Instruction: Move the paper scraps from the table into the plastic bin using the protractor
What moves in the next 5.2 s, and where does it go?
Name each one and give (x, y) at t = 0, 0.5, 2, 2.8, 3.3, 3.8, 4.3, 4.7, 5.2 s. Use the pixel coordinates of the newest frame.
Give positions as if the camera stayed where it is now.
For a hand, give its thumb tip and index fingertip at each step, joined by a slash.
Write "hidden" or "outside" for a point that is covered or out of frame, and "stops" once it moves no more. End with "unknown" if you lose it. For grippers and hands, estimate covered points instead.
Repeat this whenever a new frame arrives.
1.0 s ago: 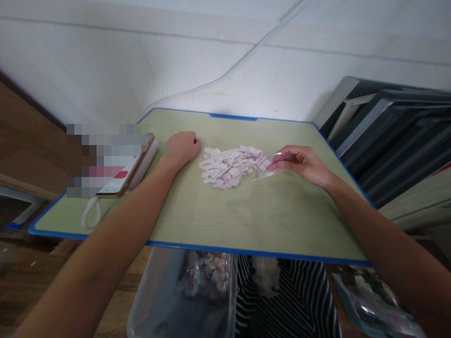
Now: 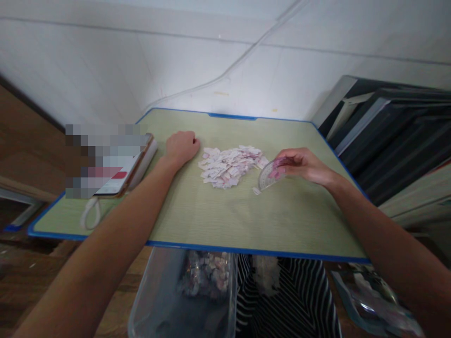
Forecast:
clear plastic protractor: (273, 175) (269, 175) (283, 225) (283, 224) (286, 225) (276, 201) (269, 168) (267, 168) (261, 175)
white paper scrap: (256, 191) (256, 193) (280, 248) (281, 249) (286, 254) hidden hidden hidden hidden
right hand: (272, 174)/(274, 168) (271, 173)/(272, 168) (286, 225)/(281, 225) (286, 220)/(282, 220) (291, 225)/(285, 223) (281, 203)/(278, 201) (271, 171)/(272, 165) (267, 174)/(270, 167) (263, 180)/(267, 175)

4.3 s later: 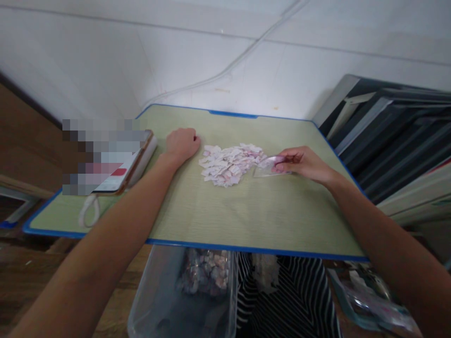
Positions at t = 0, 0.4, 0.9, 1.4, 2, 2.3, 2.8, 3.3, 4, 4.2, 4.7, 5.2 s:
clear plastic protractor: (270, 167) (268, 166) (262, 173) (242, 204) (240, 188) (228, 210) (222, 231) (274, 154) (282, 153) (283, 163) (283, 155) (276, 163)
right hand: (272, 170)/(273, 163) (268, 173)/(271, 165) (264, 178)/(267, 173) (249, 210)/(250, 206) (245, 194)/(250, 192) (236, 214)/(241, 213) (230, 230)/(235, 229) (275, 154)/(276, 156) (283, 152)/(286, 155) (282, 158)/(288, 159) (279, 153)/(287, 156) (277, 160)/(281, 161)

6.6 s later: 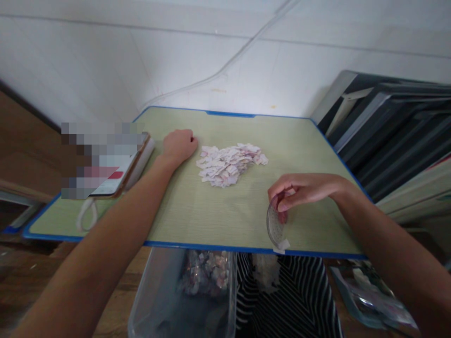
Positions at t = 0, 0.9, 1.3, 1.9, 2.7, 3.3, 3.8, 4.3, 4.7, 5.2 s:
clear plastic protractor: (276, 222) (278, 222) (281, 227) (276, 206) (276, 162) (275, 172) (270, 191) (276, 224) (276, 224) (280, 229)
white paper scrap: (282, 247) (282, 250) (286, 256) hidden hidden hidden hidden hidden hidden hidden
pink and white paper scrap: hidden hidden hidden hidden (258, 177) (261, 191) (263, 210) (281, 249) (282, 250) (288, 260)
right hand: (275, 216)/(282, 217) (279, 214)/(284, 216) (280, 221)/(284, 220) (278, 199)/(281, 199) (274, 159)/(281, 157) (277, 168)/(280, 165) (272, 186)/(274, 186) (274, 216)/(281, 214) (274, 218)/(282, 214) (276, 227)/(282, 221)

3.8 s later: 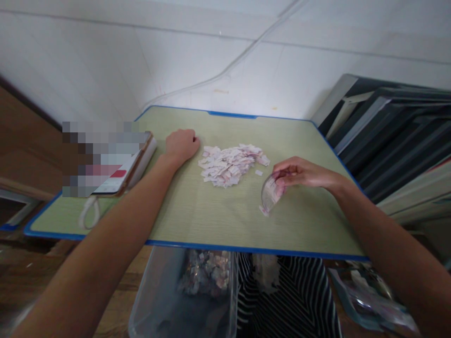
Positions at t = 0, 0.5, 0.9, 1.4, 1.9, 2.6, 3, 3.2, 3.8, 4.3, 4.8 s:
clear plastic protractor: (272, 192) (277, 224) (278, 224) (281, 229) (273, 191) (268, 201) (278, 223) (279, 224) (286, 230) (274, 157) (279, 152)
pink and white paper scrap: (265, 210) (282, 249) (283, 250) (288, 260) (266, 301) stops
white paper scrap: (259, 173) (259, 173) (259, 173) (259, 173) (259, 173) (270, 227) (288, 252) (292, 252) (301, 260) hidden hidden
right hand: (273, 187)/(276, 187) (276, 217)/(282, 215) (276, 218)/(283, 215) (278, 227)/(283, 222) (275, 185)/(279, 186) (270, 196)/(273, 195) (276, 217)/(282, 215) (279, 218)/(284, 216) (281, 229)/(289, 224) (274, 160)/(279, 162) (278, 151)/(284, 152)

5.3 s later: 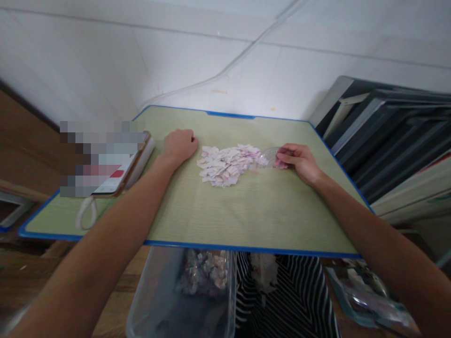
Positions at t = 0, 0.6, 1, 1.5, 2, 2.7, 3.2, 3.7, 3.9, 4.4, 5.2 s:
clear plastic protractor: (271, 159) (253, 179) (267, 160) (266, 165) (251, 183) (233, 187) (216, 228) (218, 224) (216, 238) (275, 154) (268, 161)
small pink paper scrap: hidden (244, 191) (245, 192) (245, 192) (233, 195) (218, 199) (201, 239) (202, 240) (199, 247) hidden hidden
right hand: (271, 157)/(277, 157) (256, 178)/(261, 177) (268, 158)/(275, 159) (269, 163)/(273, 162) (253, 182)/(259, 180) (237, 189)/(243, 194) (224, 229)/(230, 233) (225, 226)/(228, 230) (225, 240)/(227, 241) (273, 151)/(278, 154) (268, 160)/(275, 162)

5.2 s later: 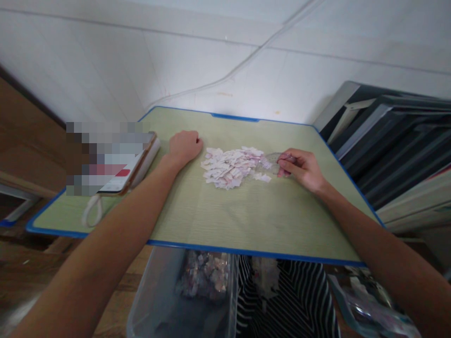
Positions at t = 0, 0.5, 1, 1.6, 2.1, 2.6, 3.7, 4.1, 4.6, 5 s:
clear plastic protractor: (272, 164) (264, 179) (255, 187) (263, 181) (272, 209) (284, 228) (281, 169) (286, 165) (281, 171) (289, 180)
small grayish paper scrap: hidden (251, 192) (244, 198) stops
tiny paper scrap: hidden hidden hidden hidden (270, 231) (291, 254) hidden hidden hidden hidden
white paper scrap: (266, 178) (266, 178) (266, 178) (266, 178) (266, 178) (266, 178) (266, 178) (266, 178) (265, 180) (281, 196)
right hand: (272, 163)/(279, 165) (265, 177)/(272, 179) (260, 184)/(266, 191) (264, 179)/(273, 182) (272, 203)/(282, 201) (281, 223)/(290, 218) (282, 167)/(287, 169) (287, 164)/(291, 166) (283, 168)/(287, 170) (292, 177)/(297, 178)

